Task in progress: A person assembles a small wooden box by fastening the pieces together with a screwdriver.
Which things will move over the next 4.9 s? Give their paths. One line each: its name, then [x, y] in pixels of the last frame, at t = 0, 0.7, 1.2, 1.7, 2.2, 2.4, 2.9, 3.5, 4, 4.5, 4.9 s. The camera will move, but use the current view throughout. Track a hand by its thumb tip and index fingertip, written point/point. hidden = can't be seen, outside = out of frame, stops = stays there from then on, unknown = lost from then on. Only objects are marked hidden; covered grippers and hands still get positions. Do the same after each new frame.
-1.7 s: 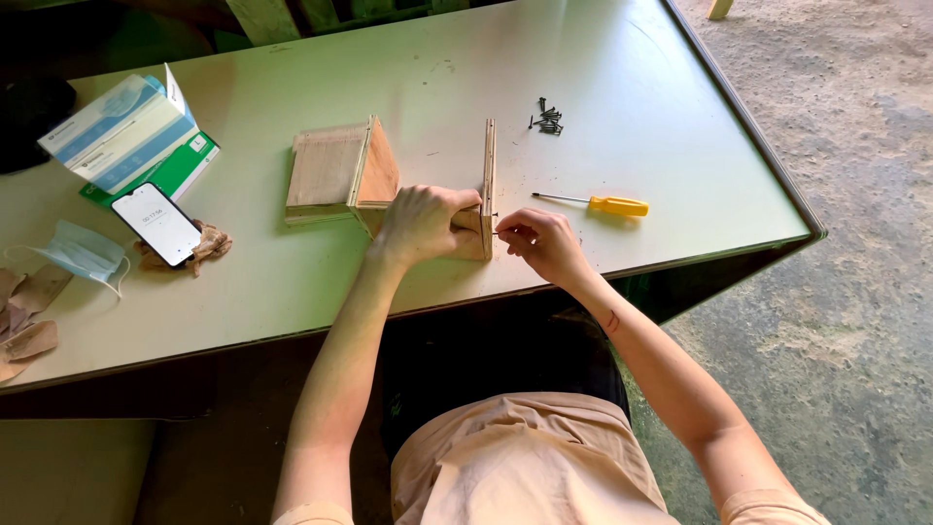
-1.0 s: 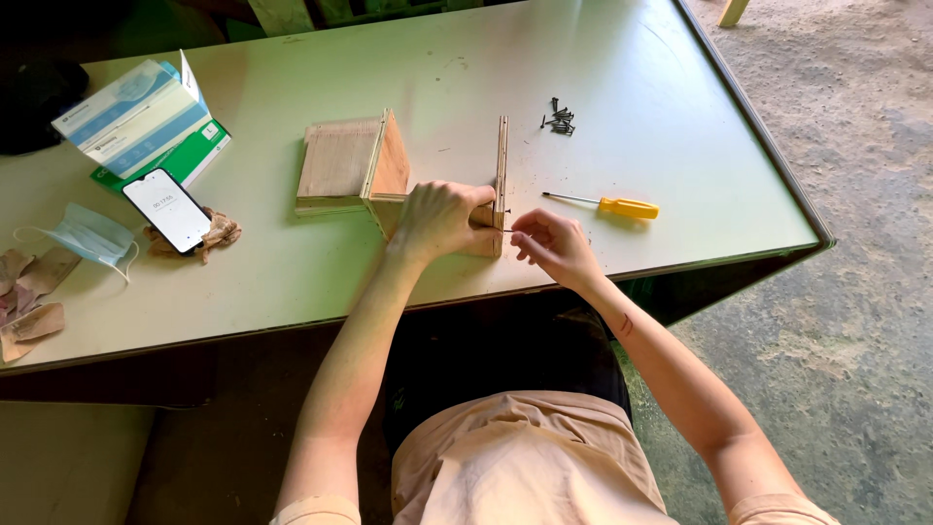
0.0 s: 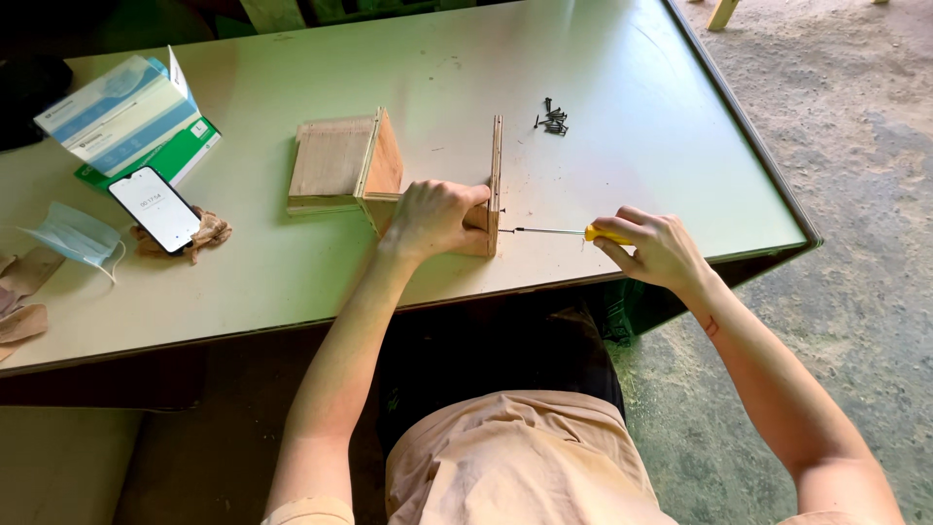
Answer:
left hand: [482, 242]/[471, 212] [486, 241]/[472, 213] [489, 241]/[479, 211] [505, 180]/[463, 218] [506, 167]/[463, 210] [506, 170]/[473, 209] [502, 166]/[474, 203] [503, 173]/[479, 211] [507, 172]/[484, 198] [524, 234]/[505, 151] [455, 215]/[503, 160]
right hand: [599, 240]/[587, 227] [595, 253]/[596, 234] [599, 246]/[602, 235] [597, 250]/[600, 235] [597, 245]/[597, 231] [595, 247]/[595, 235] [600, 236]/[599, 241] [609, 240]/[609, 223] stops

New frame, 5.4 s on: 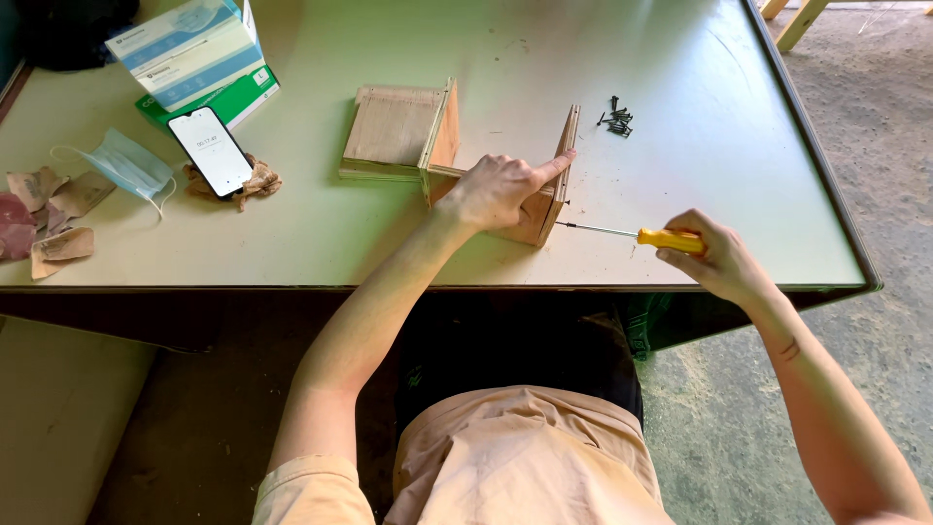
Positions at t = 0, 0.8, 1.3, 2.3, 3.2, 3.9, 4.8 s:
partly assembled wooden box: [493, 187] [493, 185] [502, 186] [501, 187] [512, 186] [512, 188] [509, 179]
yellow-handled screwdriver: [644, 235] [642, 241] [657, 234] [655, 245] [654, 243] [648, 256] [681, 246]
black screw: [563, 223] [565, 221] [578, 222] [578, 222] [576, 226] [575, 230] [599, 198]
left hand: [502, 193]/[572, 150] [527, 206]/[573, 153] [535, 228]/[551, 188] [541, 226]/[549, 193] [555, 175]/[547, 195] [538, 233]/[551, 195] [565, 228]/[546, 174]
right hand: [660, 253]/[668, 237] [657, 247]/[647, 246] [666, 242]/[666, 227] [665, 260]/[662, 249] [658, 255]/[673, 238] [648, 253]/[665, 286] [562, 243]/[582, 193]

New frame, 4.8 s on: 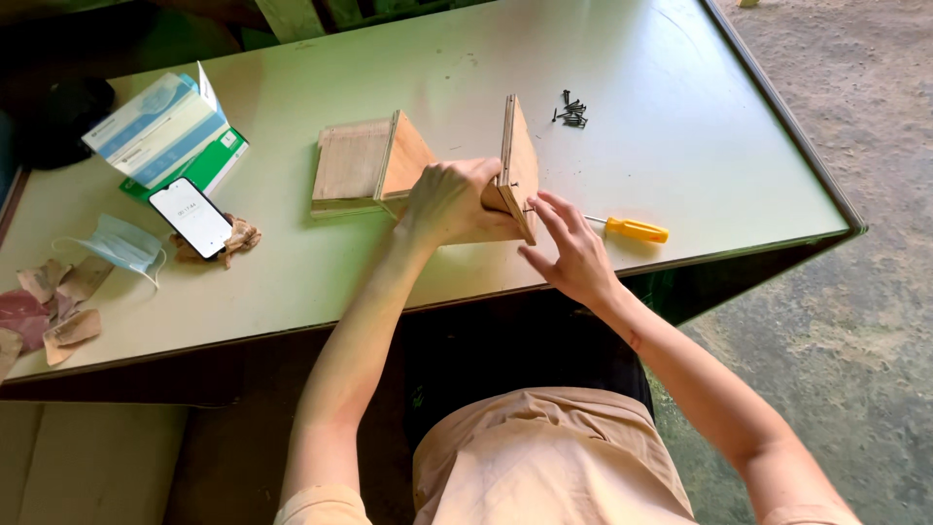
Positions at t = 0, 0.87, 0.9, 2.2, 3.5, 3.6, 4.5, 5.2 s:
partly assembled wooden box: [459, 197] [465, 200] [466, 202] [464, 203] [444, 194] [436, 198] [440, 210] [440, 211]
yellow-handled screwdriver: [612, 225] [612, 225] [612, 225] [612, 225] [612, 225] [612, 225] [593, 243] [592, 236]
black screw: [528, 210] [528, 210] [528, 210] [528, 210] [528, 210] [528, 210] [514, 241] [514, 240]
left hand: [522, 233]/[494, 186] [498, 215]/[457, 174] [497, 218]/[457, 175] [498, 191]/[455, 168] [495, 191]/[461, 189] [491, 196]/[460, 188] [509, 225]/[489, 211] [511, 225]/[490, 211]
right hand: [522, 248]/[528, 198] [514, 222]/[508, 184] [513, 223]/[507, 186] [515, 190]/[499, 158] [525, 230]/[512, 197] [551, 219]/[547, 190] [598, 245]/[584, 231] [590, 241]/[594, 234]

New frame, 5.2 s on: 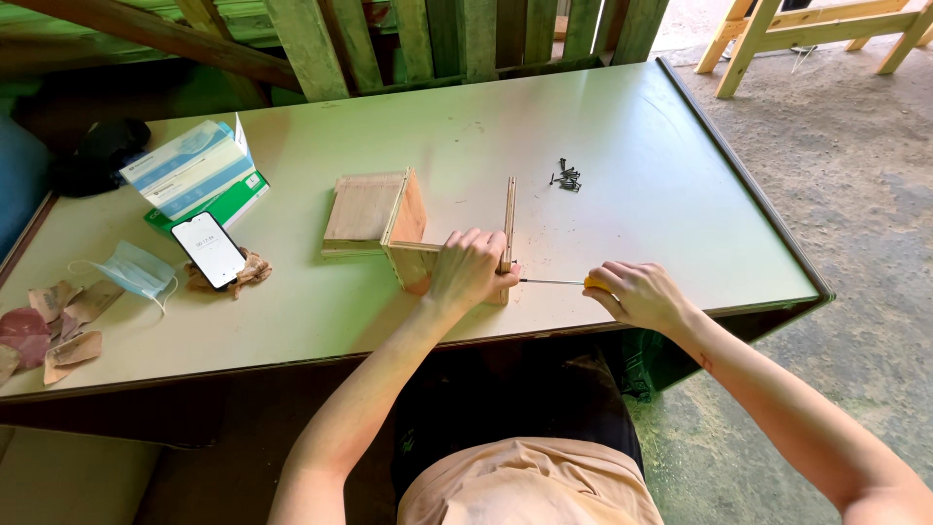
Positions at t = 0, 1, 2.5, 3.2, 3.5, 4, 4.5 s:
left hand: [513, 272]/[495, 258] [498, 288]/[490, 260] stops
right hand: [586, 291]/[590, 285] [589, 288]/[588, 305] [587, 287]/[592, 275] [585, 287]/[583, 285] [585, 285]/[595, 276] [583, 285]/[592, 275] [586, 292]/[585, 286]

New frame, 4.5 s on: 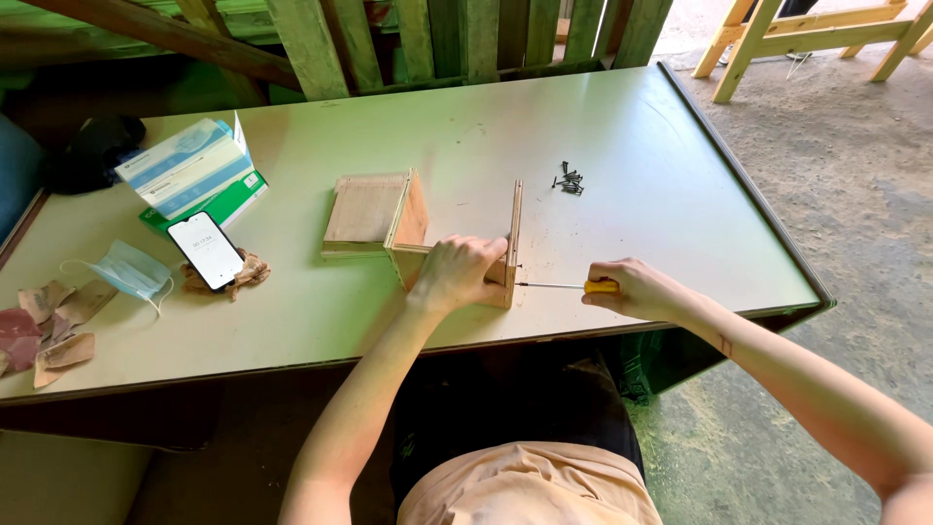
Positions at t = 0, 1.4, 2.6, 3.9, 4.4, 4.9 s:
left hand: [503, 295]/[494, 263] [489, 291]/[473, 262] [491, 291]/[473, 262] [494, 287]/[477, 256] stops
right hand: [587, 299]/[585, 293] [582, 290]/[591, 321] [579, 296]/[588, 323] [577, 306]/[593, 301] [579, 309]/[573, 319] [578, 289]/[584, 325]

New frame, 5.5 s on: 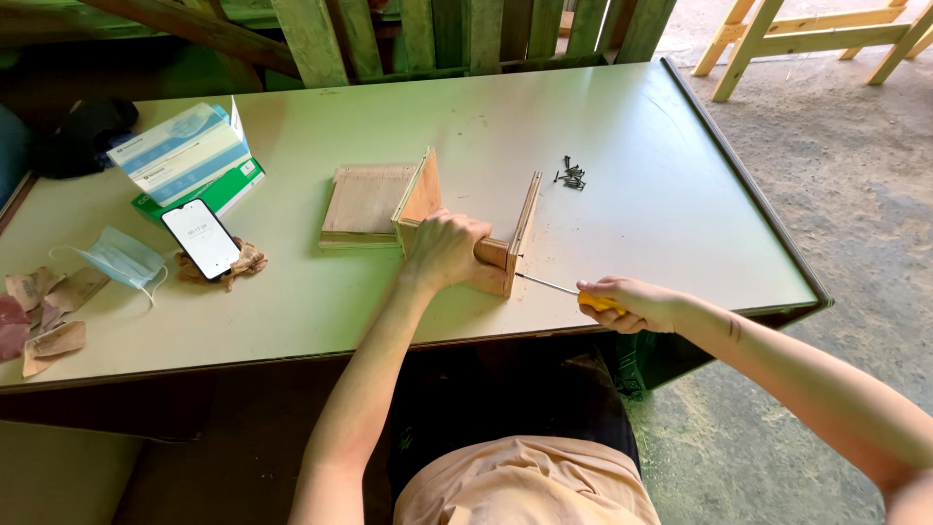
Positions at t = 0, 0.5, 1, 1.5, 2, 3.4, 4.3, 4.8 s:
yellow-handled screwdriver: [582, 296] [585, 285] [584, 281] [581, 294] [581, 291] [579, 292] [599, 270] [591, 278]
right hand: [576, 285]/[587, 316] [582, 296]/[591, 286] [581, 292]/[589, 277] [573, 307]/[581, 313] [573, 283]/[582, 318] [578, 288]/[585, 309] [602, 279]/[597, 266] [593, 274]/[588, 294]

